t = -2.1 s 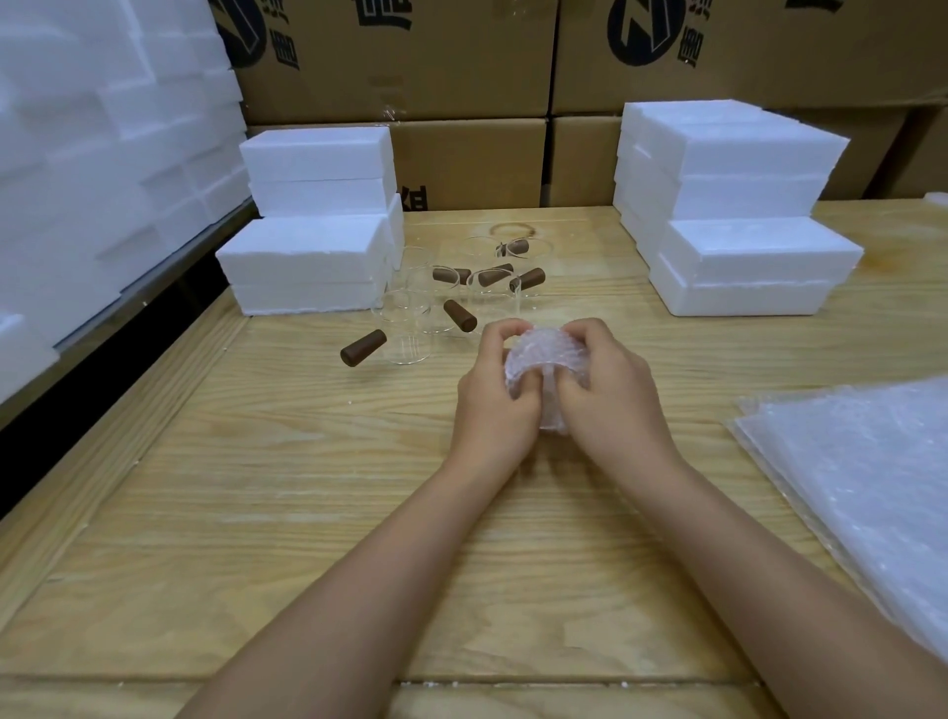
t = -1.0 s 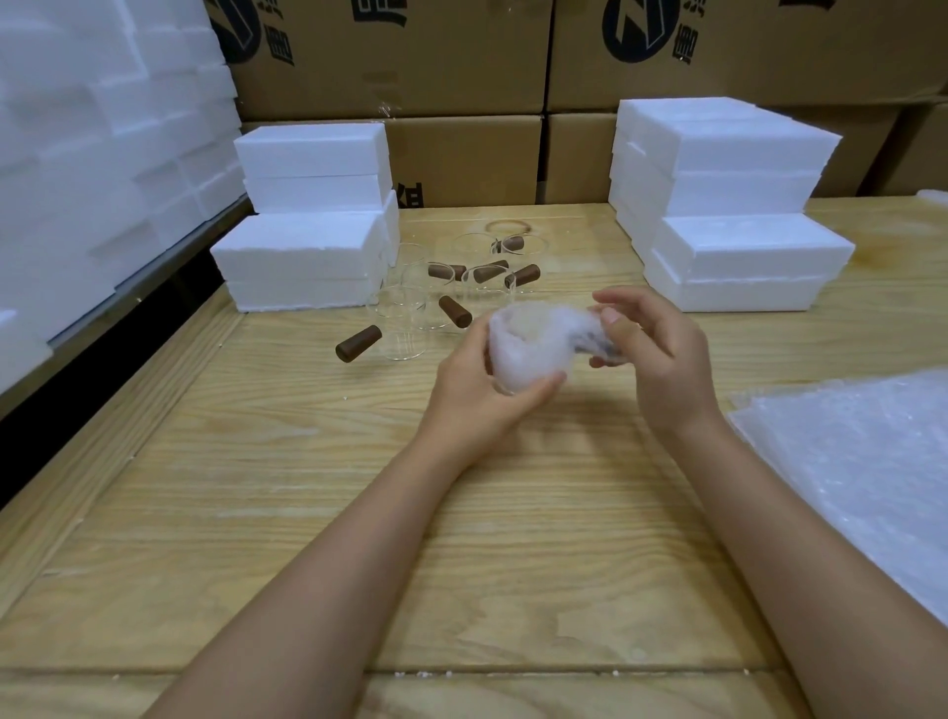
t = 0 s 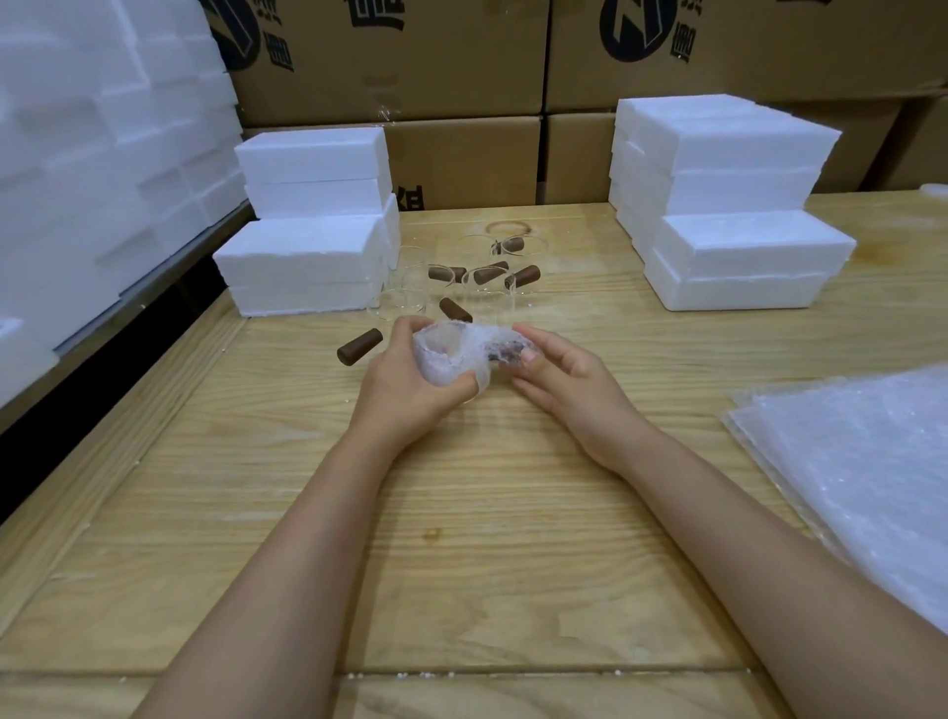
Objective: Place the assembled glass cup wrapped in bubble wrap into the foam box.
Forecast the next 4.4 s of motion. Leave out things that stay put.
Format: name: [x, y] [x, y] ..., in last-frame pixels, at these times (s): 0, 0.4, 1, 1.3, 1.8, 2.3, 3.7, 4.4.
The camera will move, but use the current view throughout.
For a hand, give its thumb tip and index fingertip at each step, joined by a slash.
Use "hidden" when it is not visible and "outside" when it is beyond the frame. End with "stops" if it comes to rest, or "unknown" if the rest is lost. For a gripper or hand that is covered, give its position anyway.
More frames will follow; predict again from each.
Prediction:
bubble-wrapped glass cup with wooden handle: [456, 356] [466, 355] [466, 355] [466, 355] [466, 355] [466, 355] [462, 353] [475, 335]
white foam box base: [752, 242] [752, 242] [752, 242] [734, 245] [653, 289] [635, 284] [534, 453] [534, 453]
white foam box lid: [741, 291] [741, 291] [741, 291] [734, 293] [660, 346] [619, 303] stops
left hand: [478, 377]/[442, 324] [513, 331]/[466, 280] [706, 286]/[672, 250] [695, 291]/[667, 266] [583, 341]/[572, 313] [523, 320]/[542, 306] [411, 340]/[416, 346] [438, 341]/[439, 311]
right hand: [520, 353]/[509, 328] [655, 295]/[637, 277] [863, 238]/[878, 251] [834, 240]/[821, 262] [727, 282]/[741, 288] [767, 272]/[755, 324] [522, 333]/[517, 303] [529, 320]/[513, 320]

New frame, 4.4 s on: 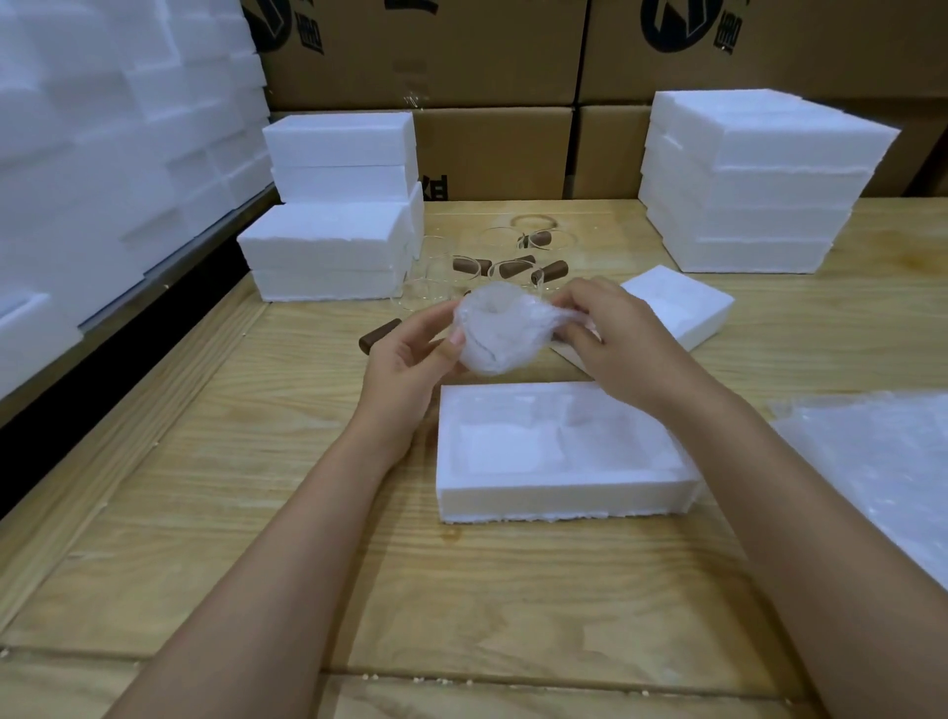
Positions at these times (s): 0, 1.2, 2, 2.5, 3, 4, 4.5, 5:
bubble-wrapped glass cup with wooden handle: [504, 329] [539, 311] [538, 326] [541, 305] [534, 339] [518, 371] [515, 398] [518, 395]
left hand: [463, 334]/[466, 303] [519, 344]/[497, 269] [480, 312]/[506, 285] [481, 312]/[503, 272] [538, 382]/[516, 284] [511, 393]/[516, 322] [501, 429]/[500, 376] [523, 422]/[511, 384]
right hand: [559, 316]/[542, 316] [615, 287]/[606, 330] [610, 291]/[627, 352] [604, 306]/[583, 327] [610, 332]/[587, 322] [588, 362]/[592, 361] [567, 392]/[584, 389] [578, 394]/[581, 392]

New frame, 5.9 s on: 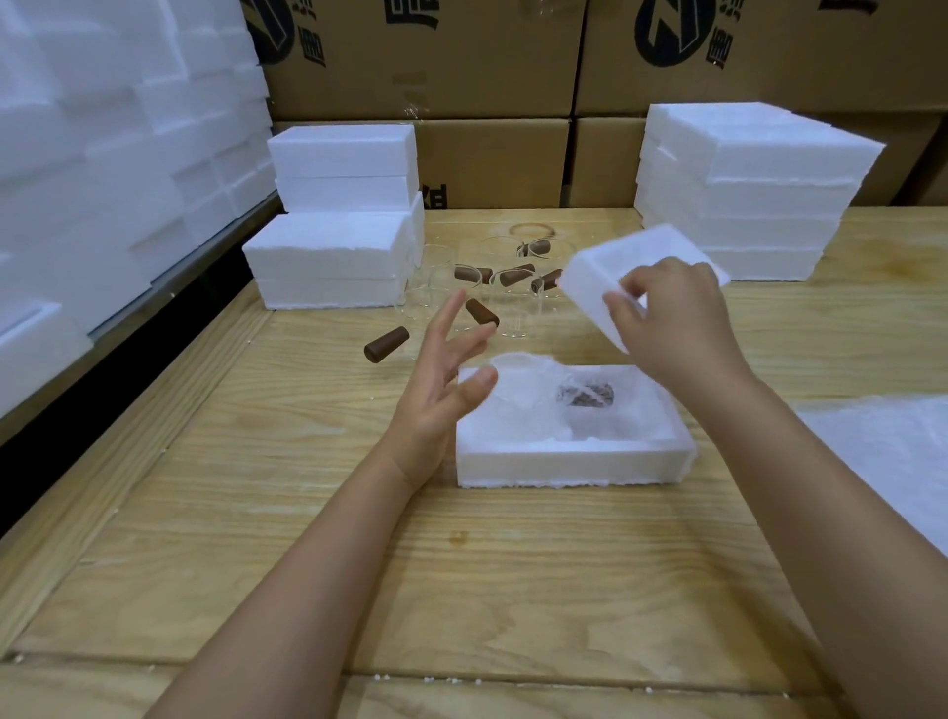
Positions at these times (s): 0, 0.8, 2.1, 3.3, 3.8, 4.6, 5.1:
white foam box base: [573, 430] [573, 430] [573, 430] [573, 398] [564, 410] [334, 209] [322, 225]
white foam box lid: [637, 282] [586, 321] [584, 384] [574, 334] [564, 340] [327, 149] [316, 173]
left hand: [499, 373]/[472, 291] [441, 312]/[443, 277] [482, 415]/[490, 329] [478, 398]/[487, 322] [494, 390]/[492, 317] [248, 128]/[258, 127] [249, 153]/[257, 152]
right hand: [615, 288]/[622, 303] [681, 292]/[663, 265] [648, 342]/[658, 330] [655, 402]/[629, 317] [639, 418]/[647, 293] [382, 220]/[409, 113] [355, 230]/[401, 136]

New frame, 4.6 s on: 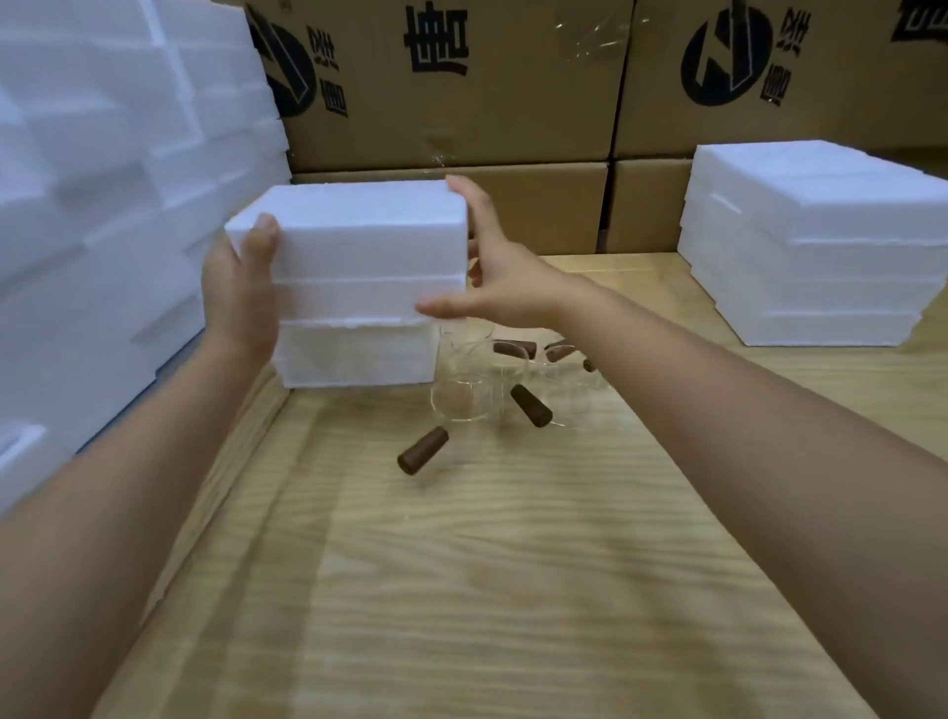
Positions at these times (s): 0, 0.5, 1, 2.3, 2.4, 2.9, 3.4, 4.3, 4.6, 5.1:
white foam box base: [363, 299] [346, 300] stops
white foam box lid: [355, 233] [339, 246] stops
clear glass cup with wooden handle: [467, 418] [467, 418] [467, 418] [467, 418] [467, 418] [474, 425] [639, 461] [594, 462] [598, 472] [599, 476]
left hand: [264, 216]/[276, 203] [266, 229]/[275, 219] [210, 235]/[180, 217] [404, 424]/[356, 410] [410, 424]/[376, 415] [411, 435]/[420, 441] [634, 507]/[617, 454] [643, 516]/[576, 426] [662, 538]/[609, 443] [628, 516]/[613, 430]
right hand: [418, 308]/[447, 182] [383, 306]/[433, 200] [384, 272]/[492, 148] [524, 418]/[559, 396] [534, 417]/[566, 391] [527, 438]/[539, 408] [669, 436]/[650, 407] [662, 420]/[657, 468] [665, 427]/[666, 476] [619, 429]/[649, 465]

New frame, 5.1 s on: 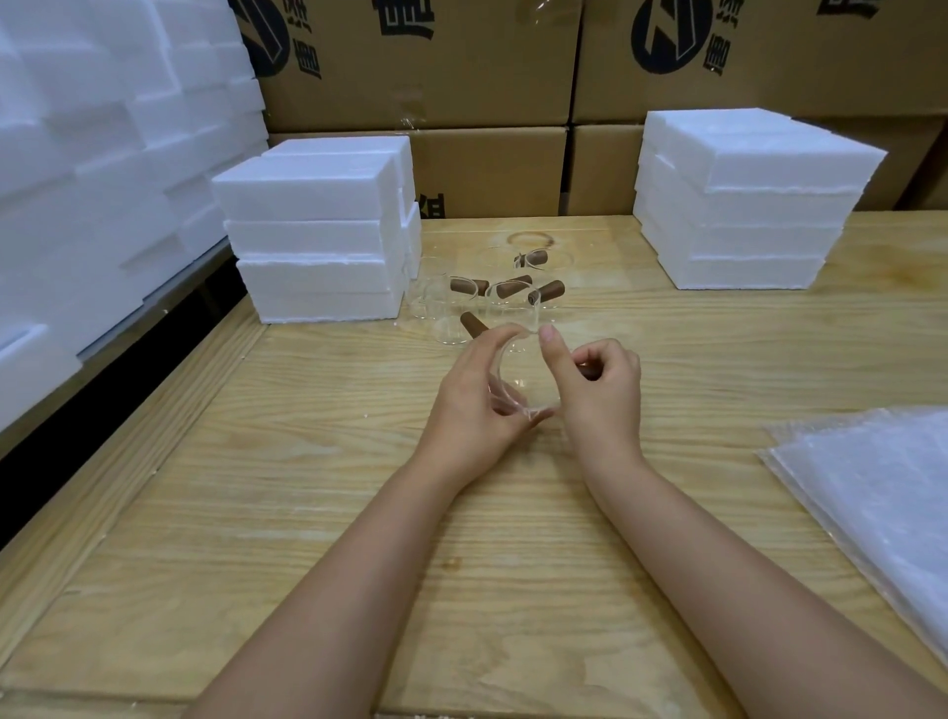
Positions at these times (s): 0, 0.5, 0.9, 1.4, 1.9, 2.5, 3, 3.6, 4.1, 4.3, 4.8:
clear glass cup with wooden handle: [526, 374] [523, 370] [497, 361] [508, 367] [531, 382] [501, 360] [498, 349] [510, 361] [530, 376] [535, 378] [507, 358]
left hand: [549, 407]/[532, 328] [517, 400]/[527, 329] [521, 400]/[501, 319] [543, 404]/[517, 321] [525, 405]/[538, 331] [537, 398]/[507, 319] [547, 395]/[481, 294] [541, 388]/[511, 312] [536, 398]/[519, 320] [534, 393]/[519, 322] [531, 394]/[504, 314]
right hand: [540, 330]/[566, 363] [477, 394]/[542, 349] [493, 397]/[515, 352] [537, 337]/[543, 367] [501, 360]/[551, 360] [508, 383]/[526, 338] [561, 341]/[558, 329] [573, 322]/[562, 345] [543, 333]/[551, 335] [501, 353]/[556, 338] [502, 395]/[516, 322]

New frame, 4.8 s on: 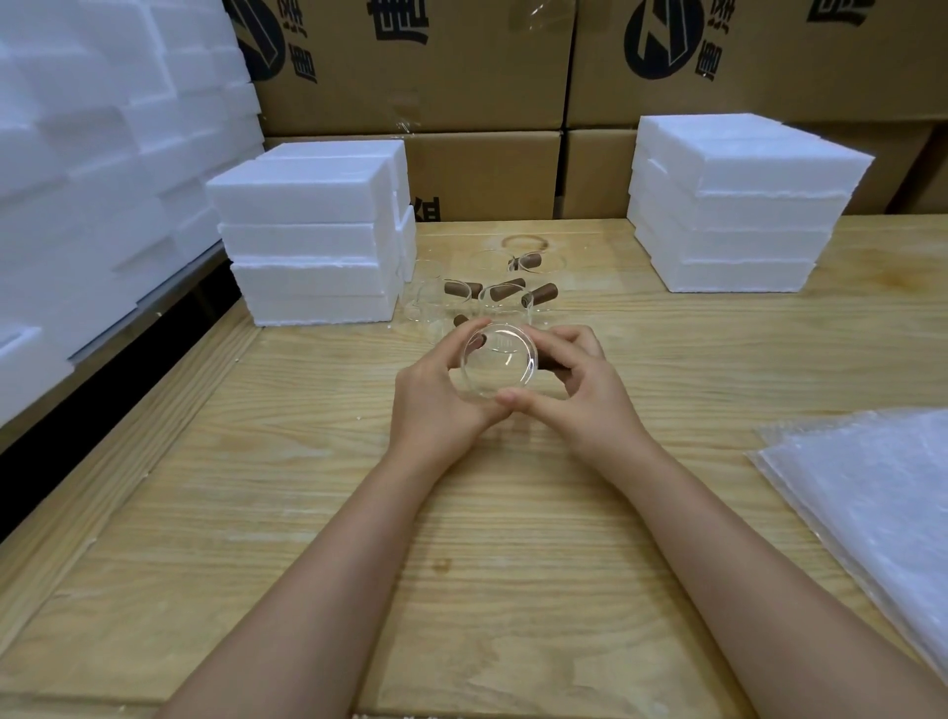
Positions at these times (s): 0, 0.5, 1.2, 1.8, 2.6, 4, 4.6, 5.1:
clear glass cup with wooden handle: [499, 360] [511, 375] [526, 380] [522, 378] [515, 372] [519, 351] [510, 333] [514, 322]
left hand: [522, 396]/[496, 317] [529, 409]/[505, 325] [521, 403]/[513, 329] [538, 412]/[514, 328] [535, 408]/[511, 330] [508, 341]/[521, 343] [487, 339]/[499, 313] [495, 348]/[499, 321]
right hand: [493, 398]/[507, 325] [531, 346]/[533, 362] [474, 389]/[538, 353] [554, 334]/[545, 365] [493, 377]/[520, 341] [595, 325]/[581, 331] [499, 358]/[528, 332] [538, 339]/[511, 329]

